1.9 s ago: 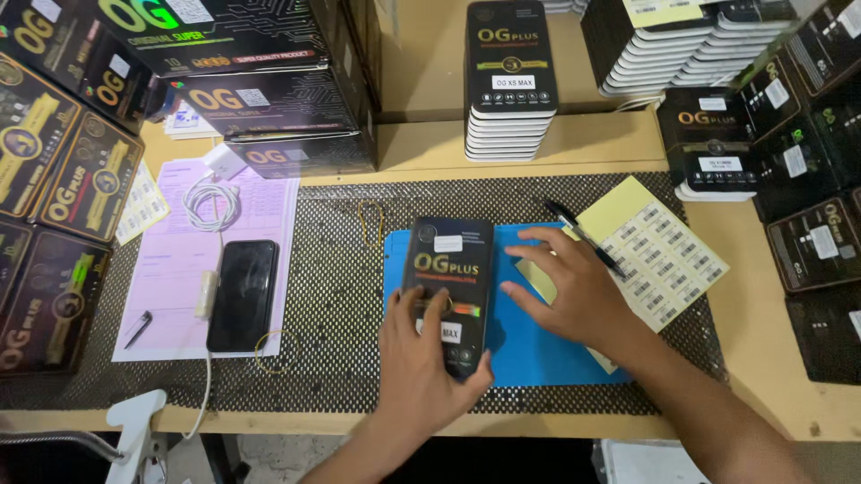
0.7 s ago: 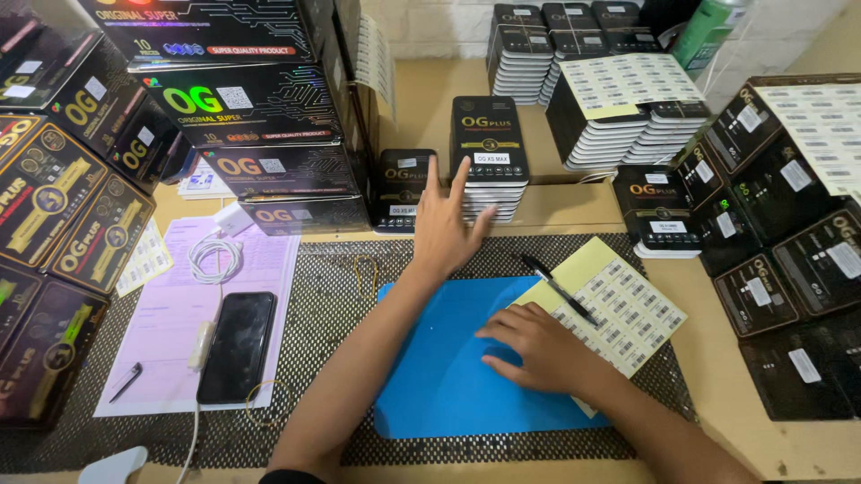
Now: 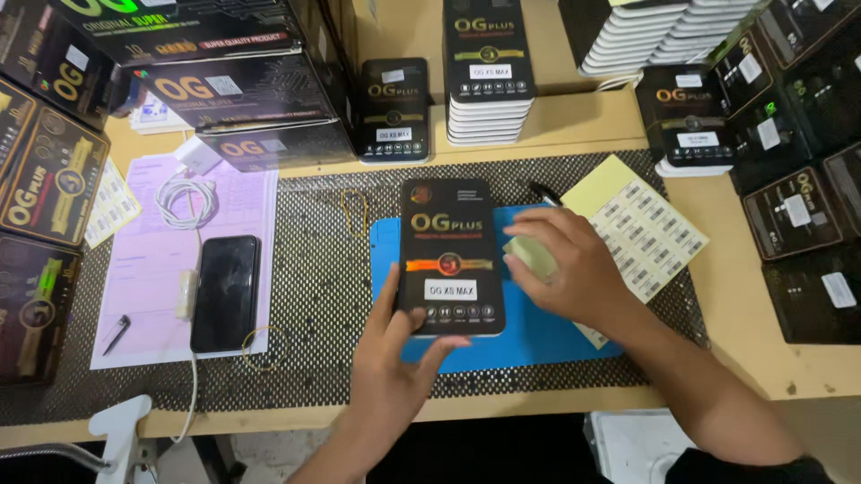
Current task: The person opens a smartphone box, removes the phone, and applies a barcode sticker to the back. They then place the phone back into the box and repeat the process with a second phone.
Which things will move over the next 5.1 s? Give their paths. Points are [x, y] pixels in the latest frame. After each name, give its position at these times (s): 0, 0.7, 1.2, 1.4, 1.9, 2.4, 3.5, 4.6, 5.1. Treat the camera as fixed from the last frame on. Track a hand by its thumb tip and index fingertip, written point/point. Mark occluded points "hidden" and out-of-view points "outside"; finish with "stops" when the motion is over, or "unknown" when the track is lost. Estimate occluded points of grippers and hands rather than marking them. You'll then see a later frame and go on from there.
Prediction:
black OG Plus box with white hinged tray: [452, 257] [431, 280] [403, 277] [388, 279] [392, 284] stops
blue adhesive sheet: hidden hidden [431, 278] [431, 278] [436, 278] [408, 273] [350, 288] stops
left hand: [458, 346]/[426, 325] [484, 337]/[439, 298] [324, 336]/[311, 300] [306, 338]/[325, 297] [412, 331]/[367, 295] [458, 371]/[396, 310] [409, 335]/[385, 297] [465, 336]/[407, 294] [462, 336]/[409, 299]
right hand: [509, 257]/[507, 231] [476, 306]/[470, 255] [471, 304]/[469, 253] [478, 299]/[470, 253] [440, 251]/[442, 205] [402, 262]/[411, 193] [469, 259]/[463, 230] [406, 230]/[443, 216] [409, 230]/[440, 217]

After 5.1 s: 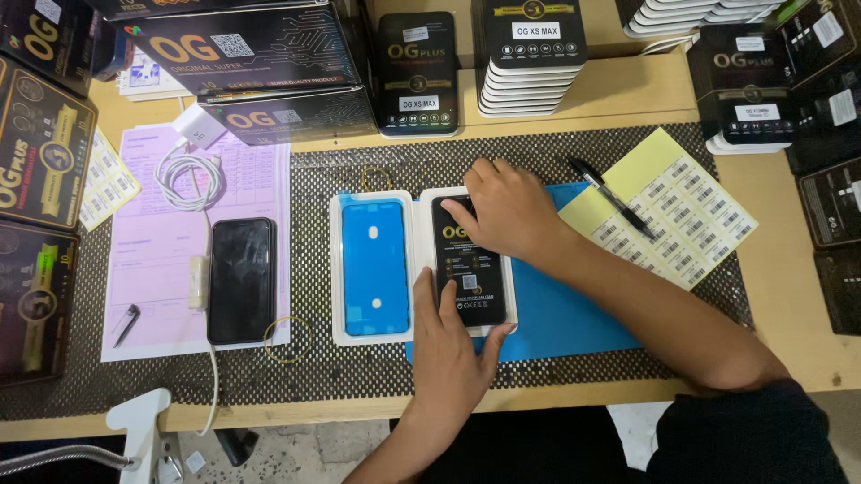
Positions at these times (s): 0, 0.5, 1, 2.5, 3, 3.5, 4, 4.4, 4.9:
black phone screen: [470, 261] [474, 256] [520, 243] [501, 265] [505, 266] [514, 282] [509, 282] [500, 277] [592, 231]
clear printed protective film: [470, 261] [471, 257] [506, 242] [574, 315] [575, 324] [581, 347] [584, 345] [589, 337] [591, 232]
left hand: [508, 321]/[451, 282] [510, 323]/[448, 277] [487, 337]/[419, 279] [510, 354]/[458, 301] [512, 362]/[466, 302] [513, 365]/[472, 316] [508, 358]/[467, 309] [503, 356]/[451, 298] [519, 280]/[529, 249]
right hand: [444, 204]/[476, 190] [447, 203]/[470, 193] [552, 219]/[536, 198] [641, 239]/[632, 239] [628, 245]/[619, 246] [632, 278]/[621, 273] [632, 282]/[620, 277] [644, 273]/[631, 269] [674, 181]/[662, 203]

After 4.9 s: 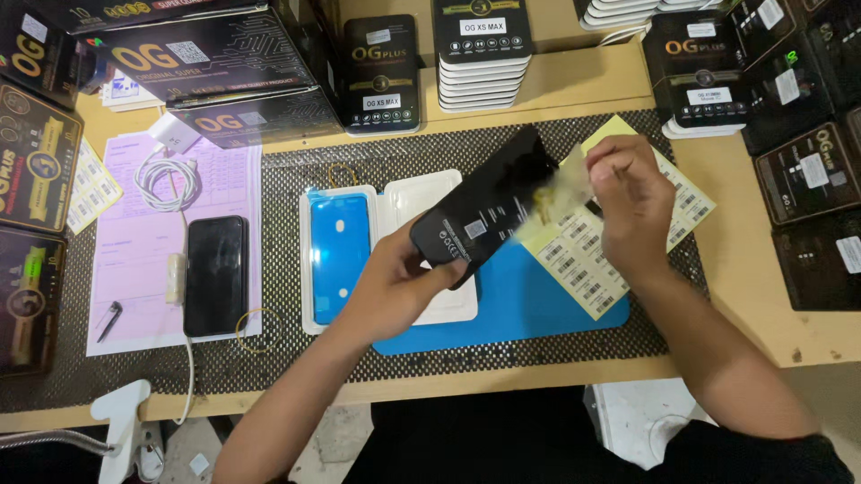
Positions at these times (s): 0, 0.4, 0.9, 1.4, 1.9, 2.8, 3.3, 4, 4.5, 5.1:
black phone screen: [484, 206] [496, 241] [487, 241] [491, 235] [461, 170] [481, 186] [469, 174] [481, 193] [489, 194] [494, 200]
clear printed protective film: [511, 212] [502, 227] [491, 232] [498, 227] [500, 215] [504, 198] [469, 174] [481, 193] [489, 194] [494, 200]
left hand: [458, 264]/[466, 234] [439, 232]/[461, 240] [421, 216]/[436, 237] [422, 231]/[408, 260] [429, 239]/[427, 204] [453, 248]/[452, 216] [439, 228]/[444, 205] [447, 246]/[458, 214] [451, 243]/[463, 215] [457, 243]/[471, 216]
right hand: [598, 163]/[592, 186] [591, 169]/[580, 186] [590, 210]/[587, 220] [589, 198]/[588, 210] [589, 191]/[590, 196] [602, 169]/[600, 182] [556, 211]/[543, 202] [519, 224]/[502, 186] [557, 201]/[550, 134] [554, 188]/[536, 193]

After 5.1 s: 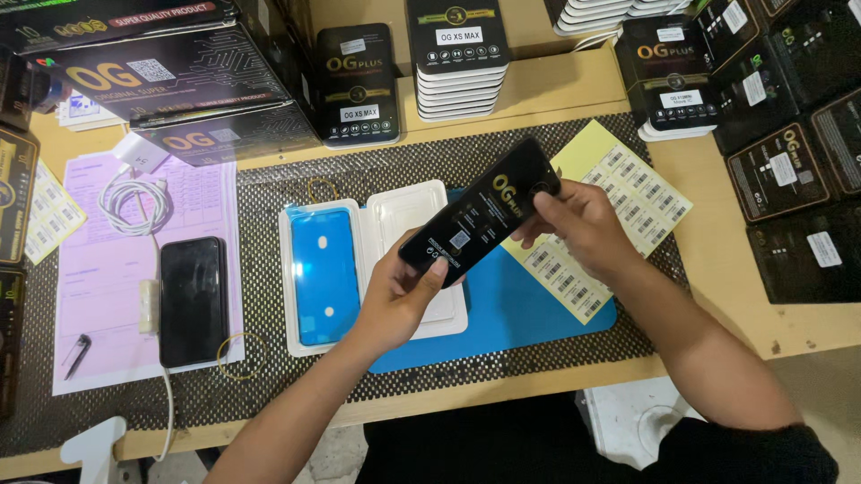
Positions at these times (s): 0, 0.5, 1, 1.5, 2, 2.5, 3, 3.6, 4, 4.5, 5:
black phone screen: [480, 212] [482, 217] [479, 215] [477, 213] [535, 283] [503, 266] [465, 252] [486, 243] [509, 254] stops
clear printed protective film: [480, 212] [482, 217] [479, 215] [477, 213] [535, 283] hidden hidden hidden hidden hidden hidden
blue-tinted backing film: hidden hidden hidden hidden hidden [507, 268] [469, 255] [487, 245] [511, 257] stops
left hand: [445, 259]/[458, 231] [442, 257]/[452, 240] [438, 254]/[449, 238] [435, 256]/[445, 230] [465, 302]/[489, 260] [458, 278]/[502, 286] [464, 273]/[459, 251] [435, 262]/[459, 252] [464, 283]/[475, 267] [457, 278]/[470, 276] [428, 281]/[467, 272]
right hand: [539, 198]/[520, 203] [524, 231]/[526, 217] [546, 191]/[543, 180] [592, 169]/[554, 143] [591, 274]/[570, 251] [530, 242]/[541, 248] [491, 268]/[481, 244] [508, 261]/[495, 237] [495, 279]/[517, 225] [500, 273]/[516, 224] [508, 269]/[515, 218]

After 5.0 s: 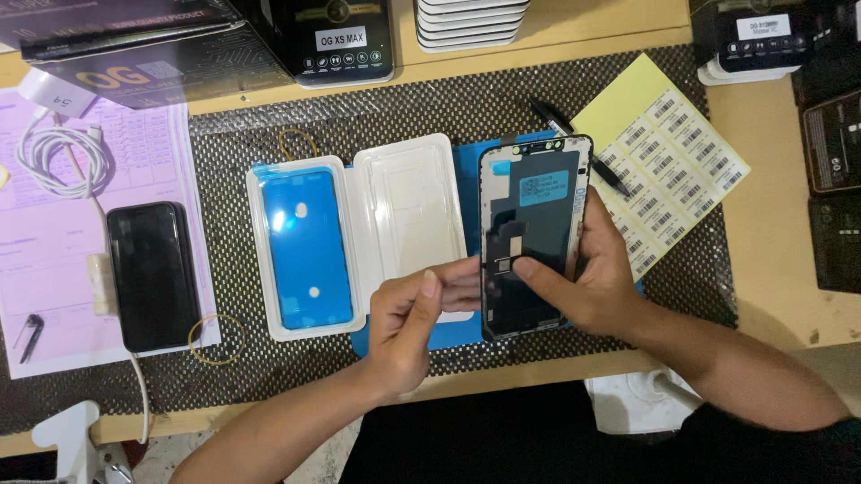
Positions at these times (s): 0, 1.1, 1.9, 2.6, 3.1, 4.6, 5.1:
black phone screen: [531, 237] [509, 264] [497, 263] [516, 260] [499, 278] [500, 267] [485, 280]
blue-tinted backing film: [537, 239] [515, 267] [501, 267] [521, 262] [504, 280] [504, 270] [486, 285]
left hand: [430, 281]/[478, 264] [475, 295]/[487, 273] [433, 267]/[458, 292] [452, 280]/[487, 276] [467, 286]/[480, 294] [502, 311]/[476, 255] [453, 284]/[458, 306]
right hand: [529, 258]/[540, 193] [522, 308]/[525, 220] [509, 291]/[507, 217] [519, 267]/[521, 208] [507, 294]/[503, 233] [511, 275]/[508, 208] [517, 273]/[507, 220]

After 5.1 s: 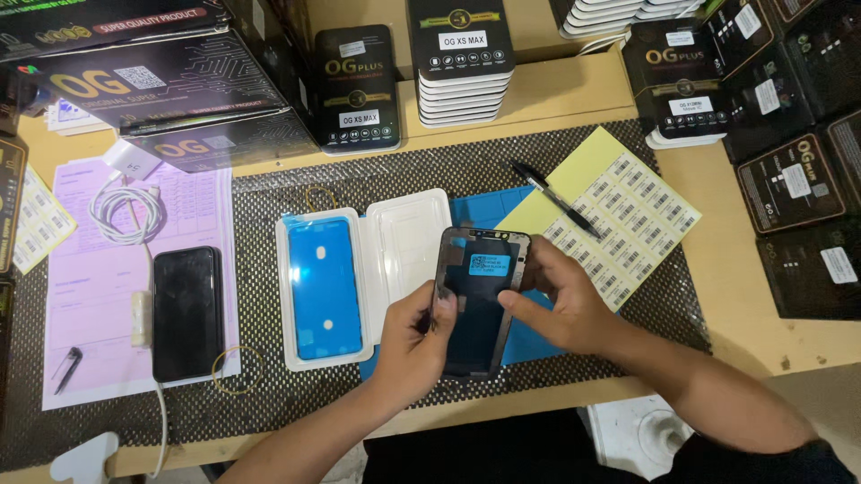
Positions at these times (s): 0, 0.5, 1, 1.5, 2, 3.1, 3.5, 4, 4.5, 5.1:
black phone screen: [476, 301] [484, 322] [490, 314] [476, 294] [473, 277] [467, 279] [468, 279] stops
blue-tinted backing film: [478, 305] [486, 325] [494, 317] [483, 315] [471, 334] [478, 334] [479, 334] [480, 330] [482, 335] [482, 344]
small barcode sticker: hidden hidden hidden hidden hidden hidden hidden hidden [549, 275] [479, 275]
left hand: [449, 300]/[455, 325] [469, 306]/[463, 344] [493, 329]/[496, 303] [481, 314]/[477, 280] [457, 324]/[461, 266] [440, 338]/[489, 301] [440, 339]/[491, 301] [437, 336]/[491, 300] [446, 338]/[493, 305] [444, 341]/[491, 313]
right hand: [503, 296]/[494, 254] [506, 273]/[486, 257] [511, 279]/[509, 270] [503, 321]/[498, 318] [475, 359]/[475, 371] [555, 271]/[550, 244] [555, 260]/[560, 254] [558, 265]/[561, 259] [561, 277]/[573, 276] [494, 279]/[505, 276]

